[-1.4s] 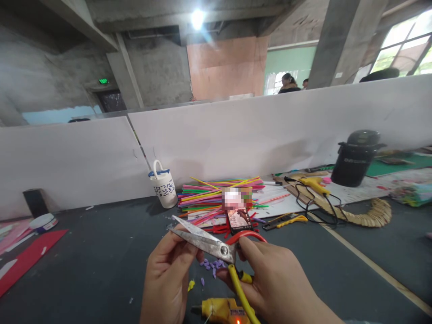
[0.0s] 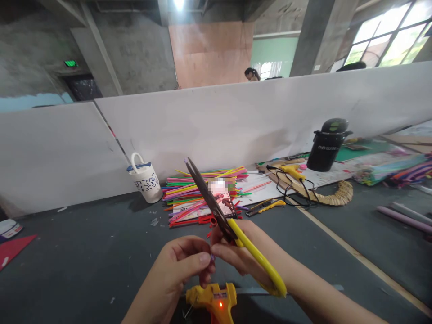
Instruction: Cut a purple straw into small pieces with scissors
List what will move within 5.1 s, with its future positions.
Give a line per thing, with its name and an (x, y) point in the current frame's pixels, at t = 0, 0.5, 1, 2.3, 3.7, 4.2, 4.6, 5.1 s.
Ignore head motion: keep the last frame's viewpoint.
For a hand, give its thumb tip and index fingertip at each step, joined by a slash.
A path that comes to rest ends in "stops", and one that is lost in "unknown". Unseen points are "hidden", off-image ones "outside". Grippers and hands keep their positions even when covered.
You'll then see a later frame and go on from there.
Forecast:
scissors with red and yellow handles: (228, 229) (223, 228) (208, 241) (206, 247) (227, 225) (228, 229) (224, 224) (225, 232)
small purple straw piece: (213, 258) (195, 240) hidden hidden (210, 253) (209, 253) (208, 253) hidden
left hand: (210, 255)/(215, 254) (198, 240)/(195, 245) (171, 234)/(168, 228) (167, 236)/(164, 234) (210, 252)/(213, 256) (215, 262)/(218, 260) (205, 248)/(206, 253) (214, 261)/(217, 259)
right hand: (216, 250)/(217, 255) (204, 258)/(213, 245) (196, 269)/(215, 250) (198, 266)/(217, 259) (213, 245)/(215, 247) (211, 252)/(213, 252) (211, 248)/(212, 248) (214, 251)/(215, 253)

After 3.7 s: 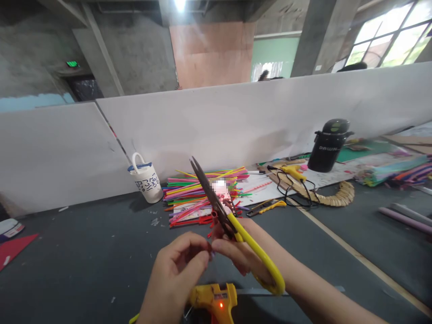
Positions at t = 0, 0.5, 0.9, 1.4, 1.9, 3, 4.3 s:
scissors with red and yellow handles: (228, 225) (229, 230) (224, 225) (226, 233) (207, 239) (206, 246) (214, 236)
small purple straw piece: (211, 253) (210, 253) (209, 253) hidden hidden hidden (170, 234)
left hand: (211, 252)/(214, 257) (217, 262)/(219, 261) (206, 248)/(207, 253) (215, 261)/(218, 260) (176, 232)/(175, 233) (173, 238)/(171, 232) (173, 233)/(170, 238)
right hand: (214, 245)/(216, 248) (212, 252)/(214, 252) (212, 248)/(214, 248) (215, 252)/(216, 253) (195, 272)/(214, 247) (197, 274)/(217, 257) (201, 263)/(221, 252)

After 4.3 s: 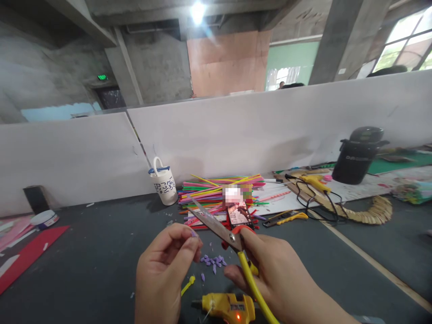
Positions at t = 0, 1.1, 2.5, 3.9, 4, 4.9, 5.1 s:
scissors with red and yellow handles: (236, 241) (252, 234) (270, 252) (273, 248) stops
small purple straw piece: (194, 235) (231, 259) (210, 261) hidden hidden hidden hidden
yellow straw with knotted tip: (188, 284) hidden hidden (189, 288) (190, 286) (205, 266) (213, 256)
small purple straw piece: hidden hidden hidden hidden (226, 259) (232, 250) hidden
left hand: (196, 235)/(193, 239) (231, 256)/(235, 264) (212, 261)/(210, 270) (184, 291)/(186, 297) (187, 287)/(188, 295) (220, 251)/(219, 254) (217, 249)/(214, 251)
right hand: (221, 267)/(241, 260) (231, 250)/(236, 255) (273, 254)/(268, 243) (232, 255)/(232, 259) (233, 260)/(232, 262) (241, 253)/(239, 256) (238, 263)/(236, 266)

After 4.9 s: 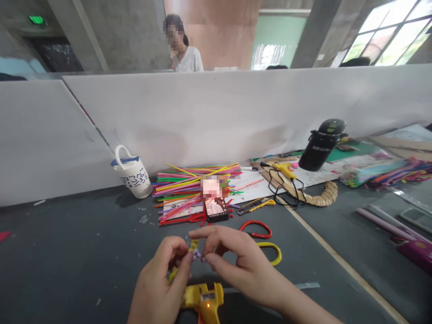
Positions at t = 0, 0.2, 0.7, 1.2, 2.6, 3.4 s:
yellow straw with knotted tip: (175, 271) (185, 258) (175, 255) (178, 282) (183, 245) (166, 269)
left hand: (191, 255)/(191, 257) (188, 253)/(186, 254) (181, 234)/(189, 246) (188, 240)/(198, 247) (186, 242)/(193, 252) (174, 244)/(179, 250)
right hand: (211, 259)/(209, 265) (208, 269)/(205, 275) (216, 257)/(214, 262) stops

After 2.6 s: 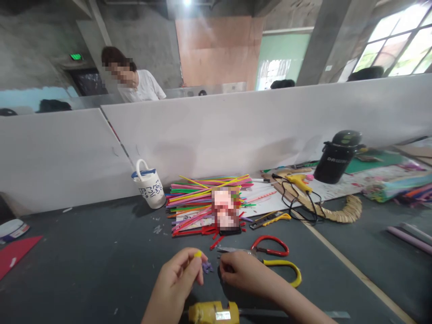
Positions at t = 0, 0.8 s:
yellow straw with knotted tip: (198, 257) (184, 280)
left hand: (201, 254)/(207, 265) (190, 255)/(195, 261)

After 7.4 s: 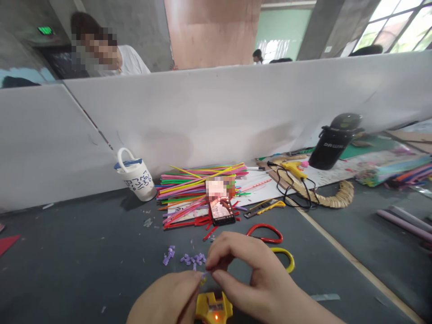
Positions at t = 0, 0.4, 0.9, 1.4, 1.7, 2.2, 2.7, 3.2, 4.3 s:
scissors with red and yellow handles: (258, 242) (258, 242) (258, 242) (258, 242) (241, 246) (247, 245) (248, 245) (244, 253) (221, 232)
small purple straw piece: hidden hidden hidden hidden hidden (164, 261) (172, 265) (182, 270) (216, 260)
right hand: (218, 271)/(210, 271) (214, 275)/(211, 281) (204, 270)/(205, 261) (202, 273)/(201, 260) (233, 253)/(232, 241) (248, 244)/(247, 232) (245, 254)/(241, 241) (231, 284)/(237, 264) (213, 252)/(217, 236)

